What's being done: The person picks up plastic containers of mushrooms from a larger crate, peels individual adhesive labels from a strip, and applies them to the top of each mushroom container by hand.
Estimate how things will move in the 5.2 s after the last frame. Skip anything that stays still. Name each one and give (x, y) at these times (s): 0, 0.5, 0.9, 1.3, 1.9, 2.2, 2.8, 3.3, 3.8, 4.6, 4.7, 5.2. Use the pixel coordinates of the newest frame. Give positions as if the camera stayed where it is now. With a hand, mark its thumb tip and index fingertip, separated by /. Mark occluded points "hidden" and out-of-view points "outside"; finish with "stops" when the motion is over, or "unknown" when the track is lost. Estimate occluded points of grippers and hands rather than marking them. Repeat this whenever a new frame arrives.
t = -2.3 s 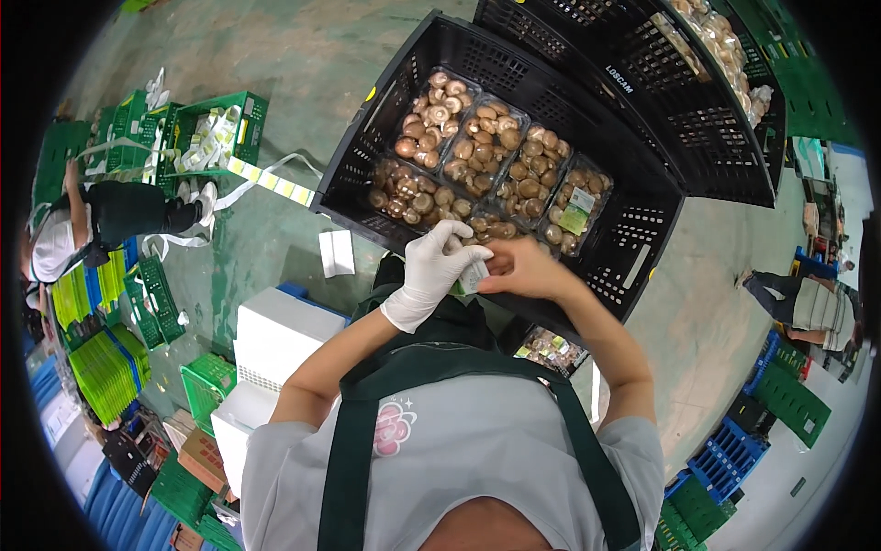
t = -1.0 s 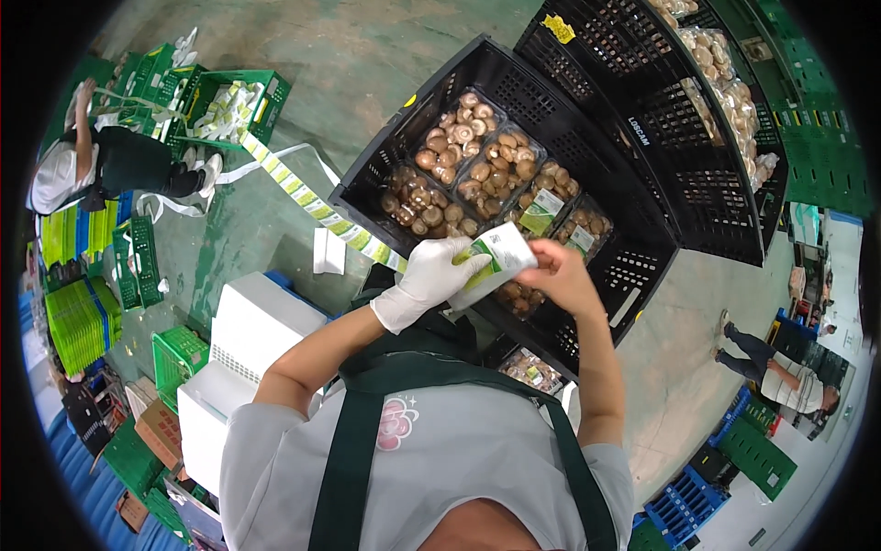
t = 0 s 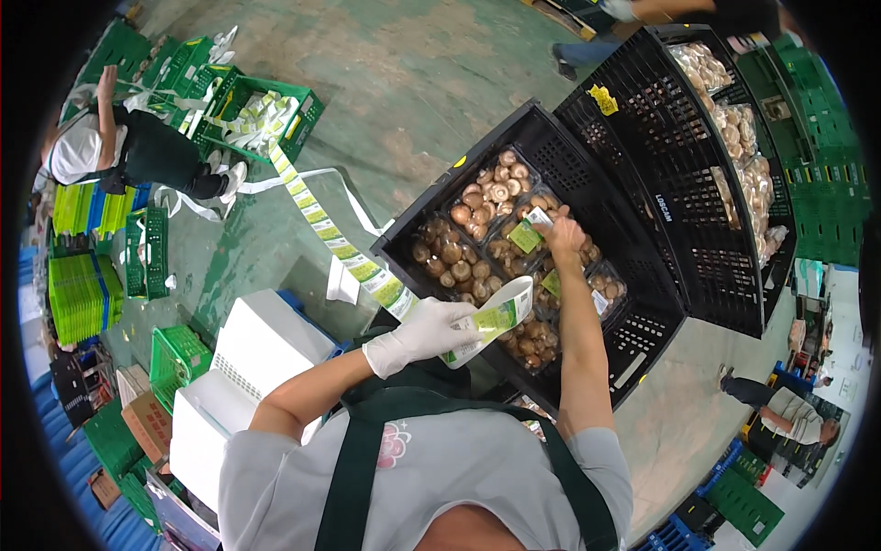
long strip of labels: (485, 321) (480, 313) (459, 287) (447, 316) (441, 260) (421, 268) (435, 335) (439, 378) (459, 369) (465, 364) (461, 374) (461, 363)
green and white label: hidden (498, 307) (530, 214) (484, 200) (491, 185) stops
green and white label: hidden hidden hidden (459, 314) (450, 251) (435, 250) (461, 329) (457, 377) (478, 367) (558, 330) (540, 323) (524, 317)
left hand: (479, 336)/(475, 317) (500, 312)/(509, 277) (462, 299)/(448, 290) (444, 318)/(432, 312) (432, 256)/(431, 256) (420, 260)/(437, 263) (444, 328)/(452, 305) (477, 378)/(471, 368) (484, 363)/(489, 357) (447, 366)/(447, 357) (443, 368)/(446, 360) (461, 361)/(464, 351)
right hand: (533, 227)/(557, 223) (501, 317)/(509, 311) (532, 216)/(541, 216) (484, 205)/(507, 183) (509, 281)/(514, 279) (471, 312)/(478, 307) (479, 334)/(485, 325) (470, 384)/(484, 375) (495, 374)/(496, 367) (569, 338)/(566, 351) (551, 331)/(550, 344) (530, 324)/(543, 339)

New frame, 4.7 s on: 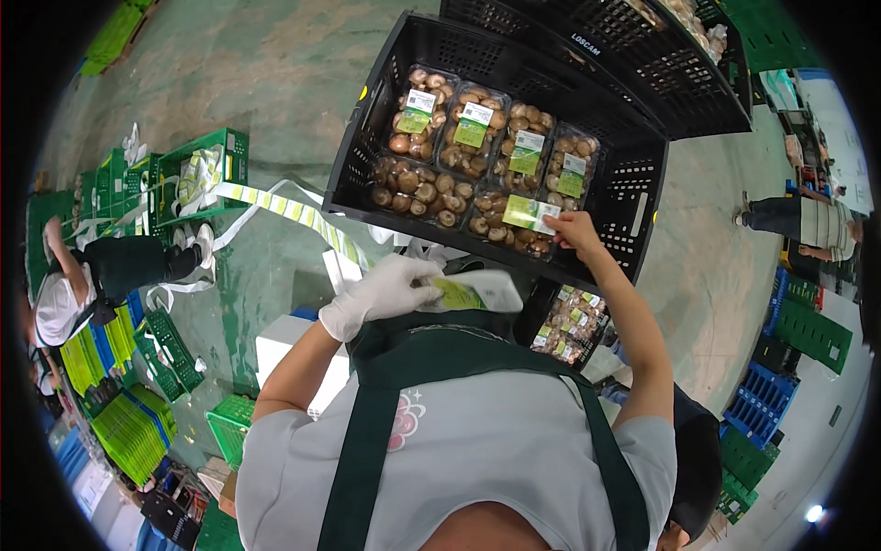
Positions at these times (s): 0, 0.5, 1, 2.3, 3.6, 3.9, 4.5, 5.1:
long strip of labels: (461, 292) (456, 281) (419, 272) (399, 209) (669, 443) (662, 464) (651, 435) (649, 427)
black crate of mushroom containers: hidden hidden hidden hidden outside outside (524, 530) (535, 535)
green and white label: (531, 215) (516, 218) (514, 209) (514, 209) hidden hidden hidden hidden
green and white label: (475, 292) (460, 278) (437, 262) (413, 158) hidden hidden hidden hidden
green and white label: hidden hidden hidden (424, 192) outside outside (565, 507) (580, 503)
left hand: (439, 295)/(440, 286) (454, 279)/(454, 269) (439, 259)/(419, 252) (402, 189)/(408, 183) (671, 489)/(672, 477) (647, 522)/(646, 504) (631, 494)/(630, 493) (636, 473)/(634, 476)
right hand: (545, 217)/(551, 231) (524, 222)/(544, 231) (467, 249)/(474, 246) (443, 192)/(439, 197) outside outside outside outside

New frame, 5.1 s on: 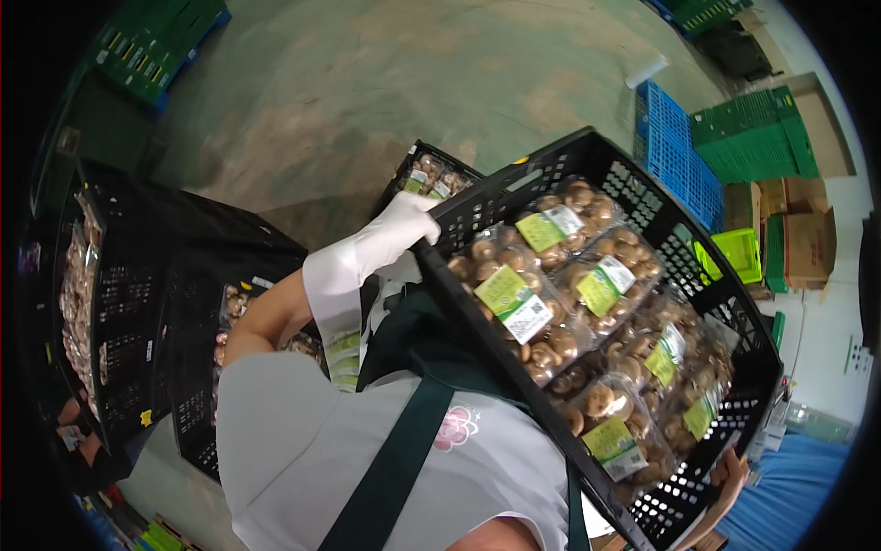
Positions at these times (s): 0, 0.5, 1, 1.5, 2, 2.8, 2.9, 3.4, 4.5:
long strip of labels: (335, 289) (266, 246) (301, 269) (324, 303) (336, 290) (336, 311) (345, 311) (361, 307) (388, 298)
black crate of mushroom containers: (599, 337) (439, 245) (435, 278) (454, 314) (467, 317) (467, 336) (473, 342) (502, 343) (513, 328)
green and white label: (513, 303) (363, 221) (375, 275) (391, 315) (407, 322) (407, 347) (418, 351) (443, 358) (456, 341)
left hand: (434, 237)/(457, 221) (320, 194)/(334, 180) (323, 252)/(340, 231) (338, 283)/(346, 260) (347, 284)/(352, 263) (345, 312)/(353, 291) (355, 312)/(362, 291) (376, 300)/(378, 288) (399, 284)/(398, 284)
right hand: (732, 455)/(726, 471) (600, 326)/(600, 334) (523, 375)/(523, 381) (539, 413)/(542, 418) (546, 416)/(564, 427) (547, 436)/(566, 443) (555, 443)/(572, 450) (587, 454)/(593, 465) (581, 436)/(586, 445)

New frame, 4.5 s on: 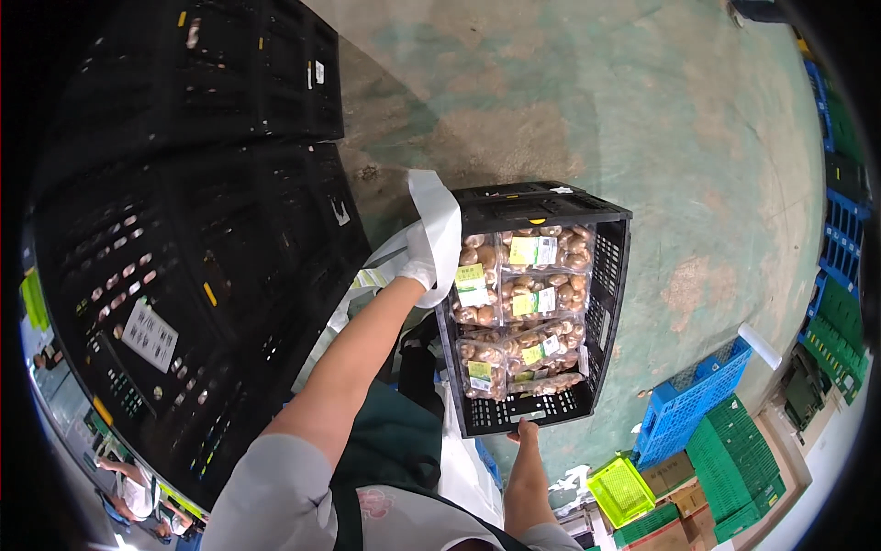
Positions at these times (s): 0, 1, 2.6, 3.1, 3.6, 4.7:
long strip of labels: (438, 234) (356, 266) (324, 152) (227, 147) (227, 85) (153, 195)
black crate of mushroom containers: (124, 337) (124, 337) (523, 187) (455, 244) (533, 282) (585, 351)
black crate of mushroom containers: (530, 313) (407, 97) stops
green and white label: hidden (264, 183) (537, 173) (481, 204) (512, 190) hidden
green and white label: hidden (217, 207) (536, 98) (435, 118) (472, 102) hidden
green and white label: hidden (187, 239) (506, 26) (383, 68) (423, 54) hidden
green and white label: hidden (303, 242) (457, 207) (413, 266) (426, 259) hidden
green and white label: hidden (229, 287) (403, 93) (319, 155) (339, 137) hidden
left hand: (457, 227)/(455, 223) (223, 283)/(255, 235) (356, 10)/outside (248, 84)/(253, 74) (266, 11)/(274, 3) (122, 141)/(151, 113)
right hand: (517, 417)/(515, 424) (550, 201)/(544, 199) (616, 381)/(642, 360) (555, 330)/(532, 318) (582, 339)/(584, 333) (660, 508)/(668, 497)

